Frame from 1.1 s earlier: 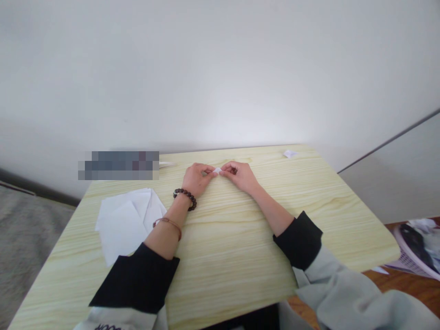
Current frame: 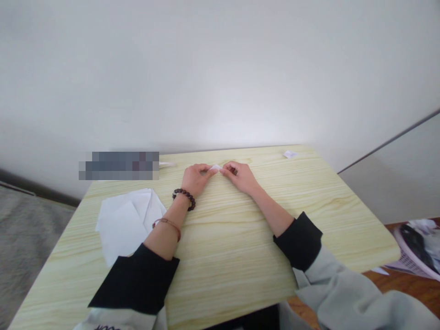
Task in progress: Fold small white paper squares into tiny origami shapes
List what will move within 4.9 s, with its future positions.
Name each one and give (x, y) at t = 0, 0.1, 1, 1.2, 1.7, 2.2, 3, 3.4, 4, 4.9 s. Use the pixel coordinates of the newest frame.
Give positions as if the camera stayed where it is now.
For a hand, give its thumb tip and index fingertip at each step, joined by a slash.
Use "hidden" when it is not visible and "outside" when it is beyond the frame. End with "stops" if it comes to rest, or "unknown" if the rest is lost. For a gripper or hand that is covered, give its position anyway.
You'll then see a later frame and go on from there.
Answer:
right hand: (220, 171)/(223, 174) (221, 169)/(223, 173) (222, 170)/(222, 173) (221, 173)/(222, 174) (221, 174)/(222, 175) (220, 175)/(221, 177) (221, 171)/(224, 181) (220, 172)/(224, 182) (220, 175)/(225, 183) (223, 167)/(225, 175)

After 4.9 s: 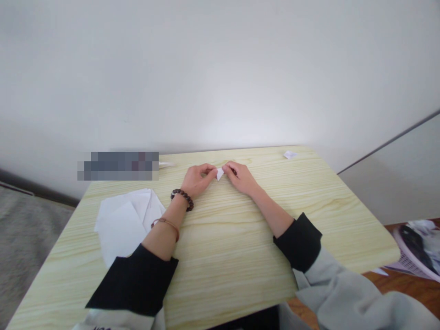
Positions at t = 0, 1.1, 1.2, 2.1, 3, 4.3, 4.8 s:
left hand: (218, 171)/(219, 172) (220, 173)/(219, 178) (219, 172)/(219, 177) (219, 173)/(217, 181) (219, 173)/(217, 183) (220, 173)/(219, 166) (218, 170)/(218, 172)

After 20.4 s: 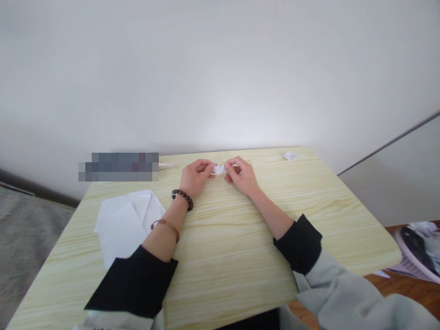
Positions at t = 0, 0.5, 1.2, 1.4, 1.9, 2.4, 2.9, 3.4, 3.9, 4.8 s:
right hand: (224, 166)/(226, 168) (226, 164)/(226, 167) (224, 172)/(221, 162) stops

